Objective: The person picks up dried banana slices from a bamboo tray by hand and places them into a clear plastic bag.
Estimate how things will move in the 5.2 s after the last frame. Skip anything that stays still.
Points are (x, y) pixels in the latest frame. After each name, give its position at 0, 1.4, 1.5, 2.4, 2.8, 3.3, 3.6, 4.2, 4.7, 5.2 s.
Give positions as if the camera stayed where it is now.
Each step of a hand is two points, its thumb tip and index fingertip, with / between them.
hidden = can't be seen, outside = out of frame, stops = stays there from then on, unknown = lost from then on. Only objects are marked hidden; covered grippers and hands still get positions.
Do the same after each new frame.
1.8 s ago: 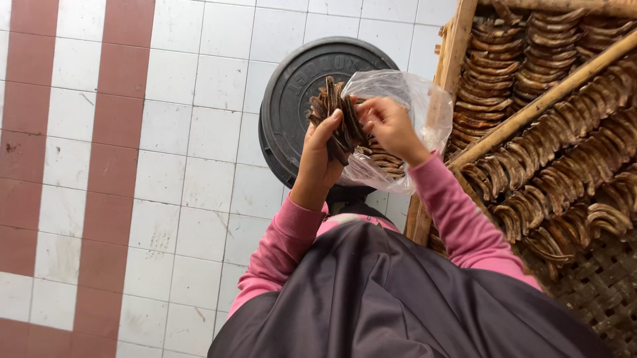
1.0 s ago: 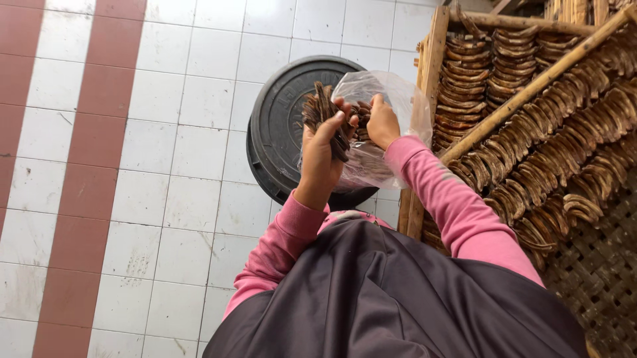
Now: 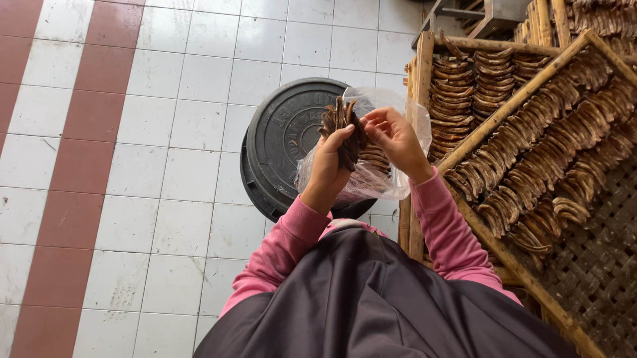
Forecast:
bunch of dried banana slices: (341, 127) (335, 107) (334, 109) (336, 104) (326, 108) (319, 108) (324, 111) (333, 103) (329, 107) (338, 110)
left hand: (348, 128)/(355, 115) (359, 115)/(346, 103) (359, 116)/(344, 103) (361, 112)/(345, 99) (352, 115)/(335, 101) (343, 115)/(327, 103) (348, 119)/(335, 107) (351, 109)/(344, 95) (347, 112)/(339, 98) (355, 113)/(348, 100)
right hand: (370, 127)/(368, 120) (373, 121)/(372, 119) (373, 122)/(373, 120) (380, 115)/(379, 109) (374, 122)/(375, 120) (359, 119)/(356, 115) (344, 116)/(346, 114) (375, 104)/(375, 99) (371, 114)/(369, 113) (370, 122)/(372, 123)

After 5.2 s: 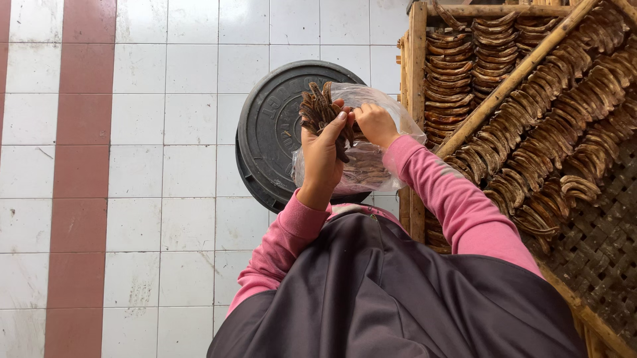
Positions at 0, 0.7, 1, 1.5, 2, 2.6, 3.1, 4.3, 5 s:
bunch of dried banana slices: (321, 112) (339, 107) (323, 105) (321, 110) (323, 114) (324, 113) (337, 119) (331, 122) (346, 131)
left hand: (340, 115)/(332, 102) (357, 110)/(347, 93) (339, 105)/(331, 92) (337, 113)/(332, 99) (342, 118)/(334, 101) (342, 115)/(333, 101) (358, 127)/(343, 110) (355, 129)/(339, 111) (360, 135)/(348, 117)
right hand: (360, 116)/(362, 117) (367, 119)/(362, 104) (378, 95)/(380, 91) (363, 116)/(358, 114) (381, 93)/(359, 98) (359, 123)/(358, 120) (364, 111)/(356, 107) (366, 135)/(364, 131) (373, 102)/(368, 94)

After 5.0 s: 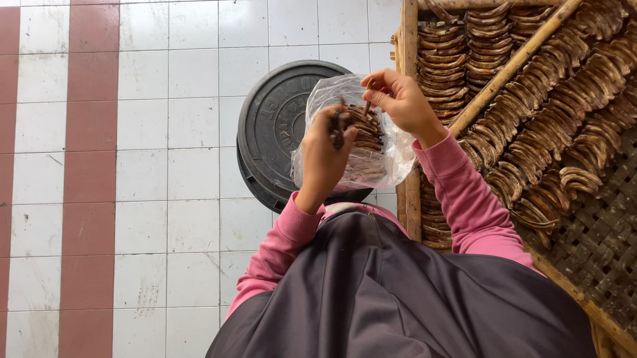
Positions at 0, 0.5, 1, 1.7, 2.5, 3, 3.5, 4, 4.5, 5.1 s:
clear plastic bag: (358, 134) (344, 134) (348, 130) (348, 136) (351, 142) stops
bunch of dried banana slices: (337, 125) (341, 173) (348, 112) (357, 123) (322, 119) (367, 129) (341, 120) (337, 127) stops
left hand: (352, 129)/(339, 111) (341, 186)/(345, 180) (365, 120)/(367, 102) (369, 117)/(364, 108) (341, 116)/(331, 107) (380, 142)/(380, 133) (356, 127)/(351, 115) (350, 124)/(345, 115) (350, 132)/(348, 122) (347, 135)/(342, 123)
right hand: (366, 94)/(361, 86) (367, 113)/(355, 107) (350, 130)/(345, 118) (338, 181)/(329, 171) (369, 131)/(369, 126) (363, 135)/(366, 134) (360, 135)/(359, 129) (358, 138)/(360, 130) (361, 136)/(359, 134) (368, 115)/(365, 114)

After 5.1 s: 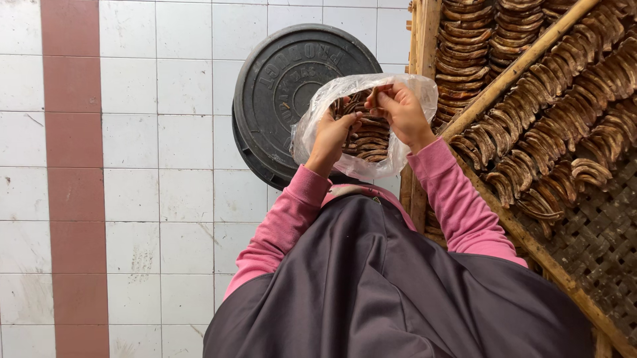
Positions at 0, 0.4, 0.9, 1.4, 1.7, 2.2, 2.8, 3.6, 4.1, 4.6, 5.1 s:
bunch of dried banana slices: (343, 109) (344, 110) (344, 110) (340, 112) (340, 110) (343, 114) (339, 112) (341, 114) (337, 112) (346, 124) (344, 116)
left hand: (354, 113)/(349, 100) (356, 113)/(349, 100) (360, 116)/(354, 105) (352, 111)/(347, 102) (353, 112)/(348, 103) (354, 114)/(349, 104) (349, 109)/(344, 99) (353, 119)/(349, 107) (346, 107)/(336, 101) (339, 106)/(344, 104) (350, 119)/(345, 107)
right hand: (378, 94)/(375, 92) (366, 124)/(365, 121) (370, 102)/(365, 100) (373, 111)/(371, 106) (364, 127)/(367, 122) (373, 128)/(367, 122) (354, 131)/(356, 122) (363, 124)/(362, 116) (368, 127)/(368, 124) (374, 132)/(374, 129) (362, 126)/(360, 109)

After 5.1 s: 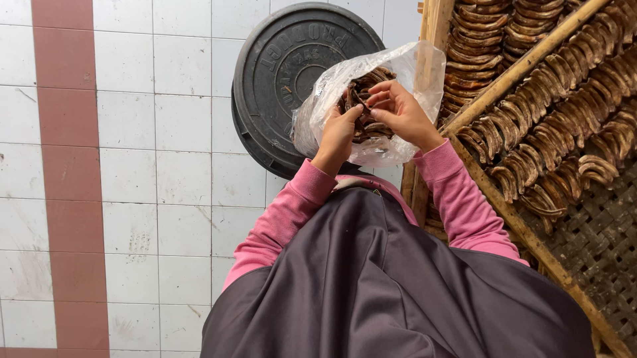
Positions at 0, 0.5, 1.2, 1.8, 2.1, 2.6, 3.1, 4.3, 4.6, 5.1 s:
clear plastic bag: (366, 104) (366, 104) (366, 104) (366, 104) (366, 104) (366, 104) (366, 104) (366, 105) (365, 100) (388, 106)
bunch of dried banana slices: (351, 102) (351, 107) (348, 104) (347, 104) (354, 98) (349, 104) (350, 99) (375, 94) hidden hidden
left hand: (358, 105)/(353, 92) (358, 106)/(354, 99) (363, 104)/(357, 93) (357, 106)/(351, 94) (364, 106)/(357, 96) (358, 102)/(357, 98) (348, 101)/(346, 93) (372, 105)/(377, 82) (374, 110)/(377, 105) (383, 135)/(390, 127)
right hand: (371, 114)/(370, 96) (383, 125)/(379, 120) (367, 127)/(364, 109) (382, 133)/(381, 130) (379, 111)/(375, 95) (373, 111)/(370, 102) (389, 117)/(386, 114) (383, 131)/(384, 128) (389, 140)/(387, 136) (402, 135)/(403, 129)

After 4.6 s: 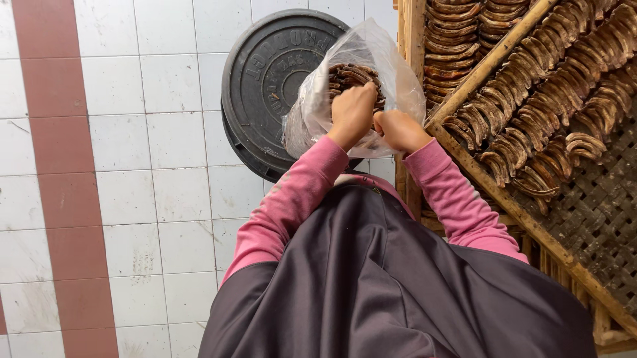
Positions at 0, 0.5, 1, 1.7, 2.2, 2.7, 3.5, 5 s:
clear plastic bag: (354, 94) (375, 99) (384, 98) (405, 98) stops
bunch of dried banana slices: (543, 172) (543, 172) (543, 172) (543, 172) (563, 153) (548, 168) (556, 177) (440, 96)
small cluster of dried banana slices: hidden hidden hidden hidden outside outside outside (477, 88)
left hand: (365, 104)/(367, 99) (377, 128)/(383, 120) (394, 128)/(396, 127) (528, 132)/(539, 112) (580, 173)/(625, 127) (555, 193)/(606, 148) (576, 178)/(599, 166) (453, 103)/(444, 64)
right hand: (384, 133)/(381, 129) (394, 126)/(395, 120) (472, 180)/(476, 180) (586, 154)/(600, 140) (615, 130)/(614, 124) outside outside (478, 93)/(474, 70)

